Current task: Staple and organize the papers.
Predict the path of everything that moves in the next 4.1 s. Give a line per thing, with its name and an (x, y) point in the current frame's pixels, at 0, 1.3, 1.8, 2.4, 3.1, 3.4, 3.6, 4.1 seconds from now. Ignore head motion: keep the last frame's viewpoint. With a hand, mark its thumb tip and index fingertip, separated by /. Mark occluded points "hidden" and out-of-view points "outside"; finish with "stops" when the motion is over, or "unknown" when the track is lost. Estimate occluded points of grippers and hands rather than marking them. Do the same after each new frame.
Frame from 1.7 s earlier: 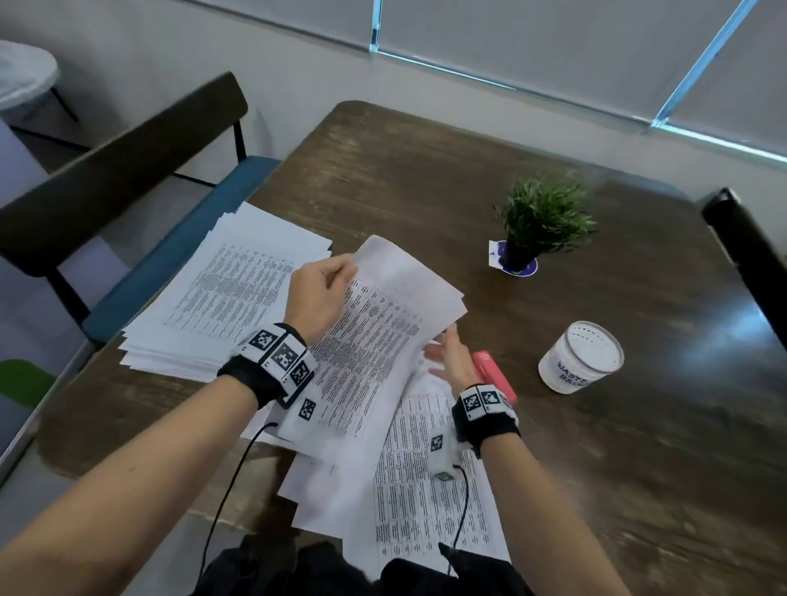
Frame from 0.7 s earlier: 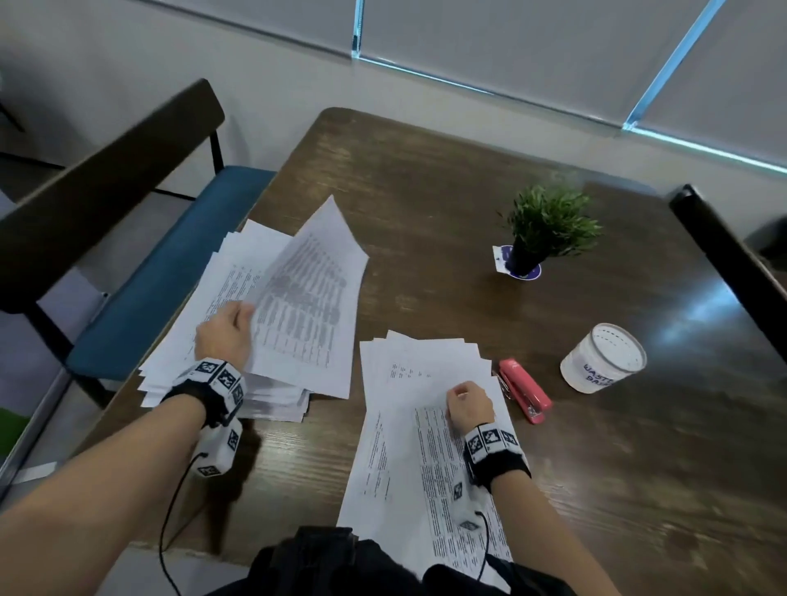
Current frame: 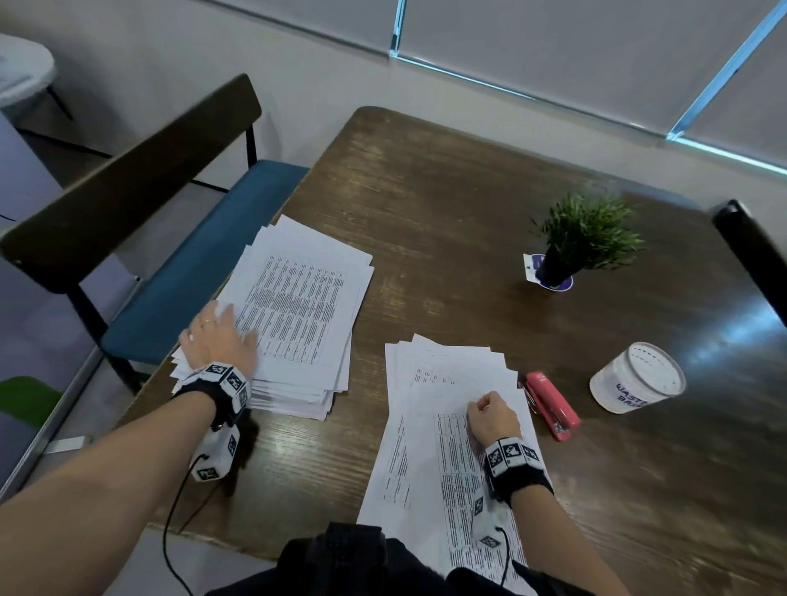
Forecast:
red stapler: (551, 406) (551, 406) (551, 406) (547, 389) (568, 379) (510, 429) (498, 429) (497, 424)
set of printed sheets: (455, 479) (476, 478) (462, 481) (459, 484) (475, 521) (475, 530) stops
left hand: (254, 330)/(231, 310) (421, 417)/(392, 383) (437, 426)/(406, 380) (439, 434)/(420, 374) (462, 440)/(451, 398) (475, 446)/(462, 405) stops
right hand: (474, 405)/(478, 409) (526, 425)/(540, 431) (541, 422)/(543, 412) (551, 407)/(551, 386) (559, 390)/(581, 374) (504, 424)/(517, 427) (496, 435)/(507, 426) (497, 432)/(505, 426)

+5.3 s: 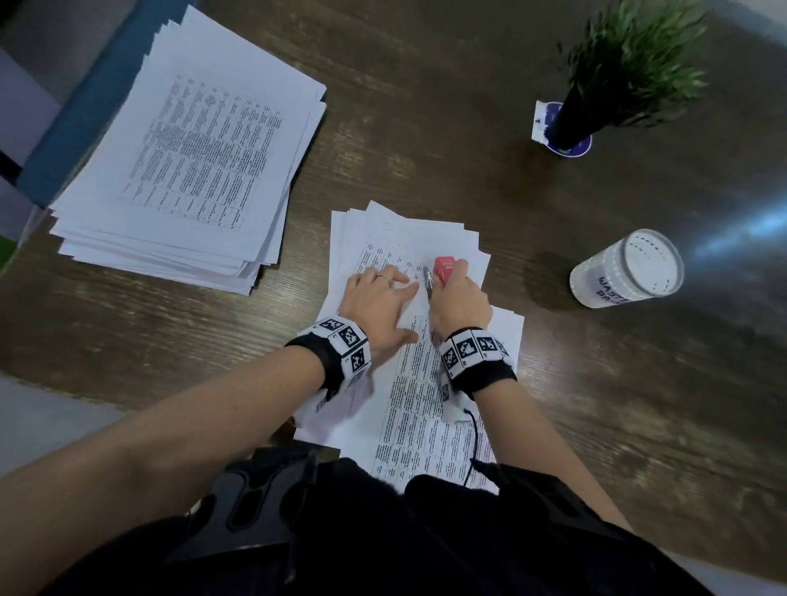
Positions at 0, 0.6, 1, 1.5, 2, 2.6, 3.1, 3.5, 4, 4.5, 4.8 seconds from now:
red stapler: (444, 273) (441, 310) (438, 305) (437, 297) (436, 294) (430, 266) (462, 295) (515, 340) (586, 358) (607, 371) (618, 375)
left hand: (424, 333)/(416, 282) (415, 316)/(412, 282) (417, 325)/(411, 281) (417, 325)/(410, 280) (417, 327)/(410, 286) (419, 329)/(408, 288) (453, 315)/(439, 295) (479, 329)/(481, 330) (553, 293)/(552, 307) (676, 247)/(683, 263) (677, 236)/(679, 248)
right hand: (437, 274)/(455, 277) (435, 313)/(451, 306) (432, 305)/(452, 307) (428, 298)/(449, 303) (430, 293)/(449, 290) (423, 264)/(442, 268) (478, 278)/(468, 289) (517, 311)/(511, 330) (562, 359)/(581, 357) (568, 372)/(584, 365) (564, 376)/(579, 371)

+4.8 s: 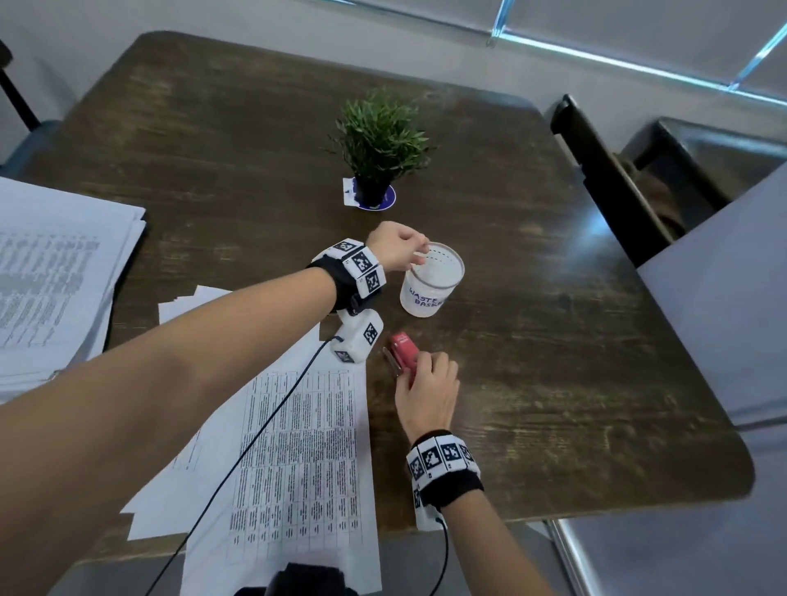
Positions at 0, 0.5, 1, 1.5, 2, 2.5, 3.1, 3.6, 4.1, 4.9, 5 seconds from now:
red stapler: (405, 354) (399, 389) stops
set of printed sheets: (295, 452) (284, 455) (291, 453) (306, 429) (299, 314) (265, 319) (267, 300) (280, 307) (286, 310) (312, 297) (308, 320)
left hand: (422, 237)/(430, 246) (274, 327)/(283, 339) (260, 432)/(196, 392) (276, 408)/(204, 376) (291, 310)/(274, 277) (231, 225)/(213, 209) (231, 248)/(210, 218) (245, 253)/(230, 227) (250, 292)/(238, 290) (262, 301)/(260, 309) (247, 315)/(243, 330)
right hand: (402, 379)/(411, 370) (313, 440)/(365, 392) (315, 433)/(366, 387) (328, 417)/(344, 382) (314, 310)/(328, 285) (308, 259)/(324, 237) (314, 261)/(336, 236) (326, 270)/(339, 251) (327, 292)/(341, 283) (369, 286)/(364, 284) (365, 292)/(359, 318)

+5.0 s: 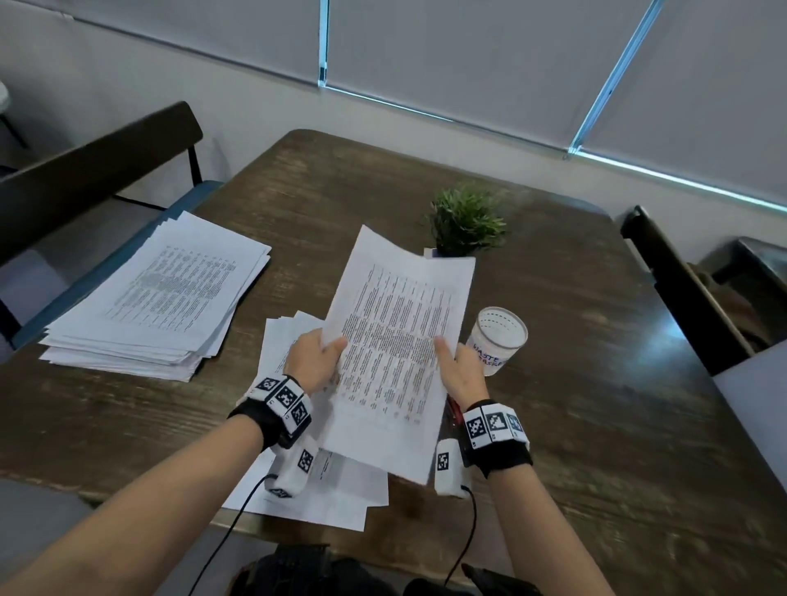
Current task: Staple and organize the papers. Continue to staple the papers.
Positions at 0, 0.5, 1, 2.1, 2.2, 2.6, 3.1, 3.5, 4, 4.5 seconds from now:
red stapler: (455, 412) (456, 397) (506, 307) (481, 307) (481, 299) (440, 348) (419, 372) stops
set of printed sheets: (391, 347) (354, 393) (361, 422) (371, 433) (360, 426) (324, 360) (291, 305) (255, 261) (177, 277) (179, 279)
set of printed sheets: (314, 457) (314, 457) (314, 457) (314, 457) (314, 457) (314, 457) (314, 457) (314, 457) (314, 457) (308, 406)
left hand: (343, 334)/(337, 346) (317, 363)/(307, 363) (344, 375)/(332, 374) (351, 381)/(340, 383) (343, 372)/(330, 374) (280, 331)/(276, 342) (238, 283)/(237, 292) (198, 274)/(198, 270) (101, 294)/(99, 283) (144, 322)/(159, 305)
right hand: (441, 334)/(432, 354) (451, 397)/(477, 398) (501, 284)/(497, 295) (485, 280)/(463, 305) (476, 277)/(461, 297) (430, 341)/(444, 358) (375, 320)/(384, 331) (289, 302)/(284, 298) (292, 339)/(308, 332) (289, 358)/(349, 348)

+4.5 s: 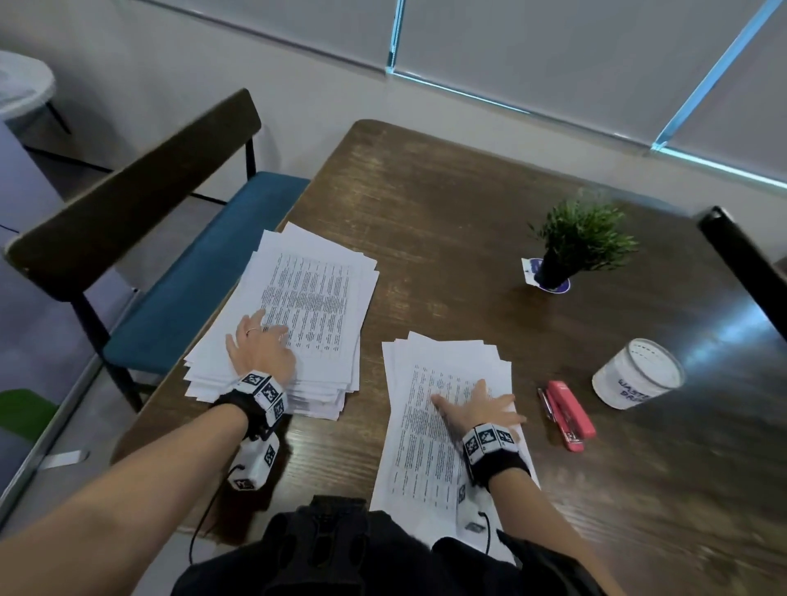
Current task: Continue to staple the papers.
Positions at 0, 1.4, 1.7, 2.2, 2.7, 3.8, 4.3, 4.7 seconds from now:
red stapler: (567, 414) (492, 358) (466, 367) (466, 364) (460, 360) (454, 349) (466, 353) (454, 368)
set of printed sheets: (443, 440) (458, 423) (460, 440) (459, 436) (451, 430) stops
left hand: (280, 353)/(290, 333) (423, 375)/(410, 339) (439, 395)/(435, 361) (443, 399)/(441, 360) (442, 399)/(439, 362) (442, 400)/(438, 363) (442, 400)/(430, 352) (441, 399)/(432, 350)
right hand: (432, 394)/(485, 380) (494, 359)/(498, 350) (465, 371)/(470, 363) (470, 368)/(467, 359) (458, 359)/(464, 361) (452, 347)/(460, 350) (461, 351)/(469, 353) (449, 371)/(465, 369)

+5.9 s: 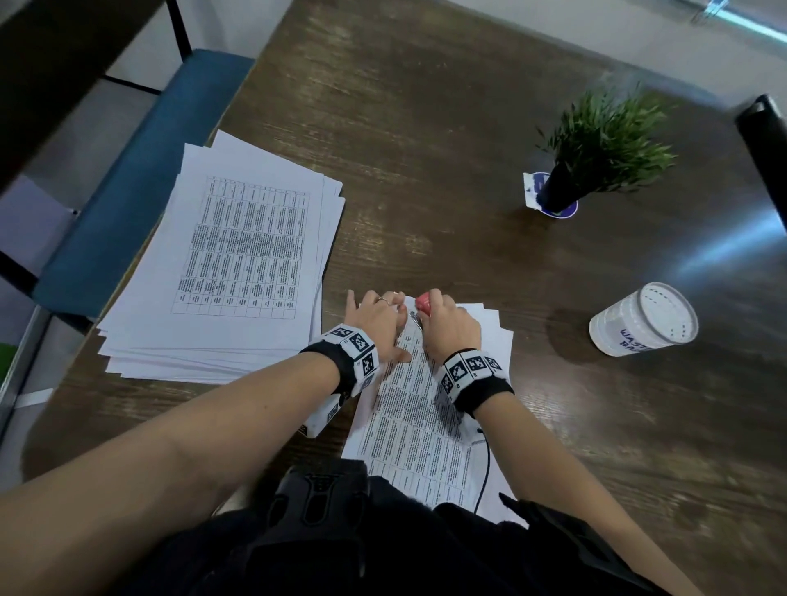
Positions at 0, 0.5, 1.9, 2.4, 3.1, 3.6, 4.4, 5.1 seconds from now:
red stapler: (423, 306) hidden (444, 304) (447, 327) (426, 328) (479, 314) (489, 329) (489, 329)
left hand: (413, 359)/(398, 328) (412, 359)/(397, 328) (412, 358)/(400, 322) (417, 340)/(406, 311) (408, 332)/(413, 336) (393, 325)/(398, 328) (386, 324)/(405, 324) (406, 324)/(397, 336)
right hand: (420, 310)/(431, 303) (418, 303)/(432, 303) (461, 275)/(452, 288) (472, 296)/(458, 311) (452, 297)/(442, 321) (475, 317)/(490, 324) (433, 318)/(431, 315) (436, 322)/(429, 322)

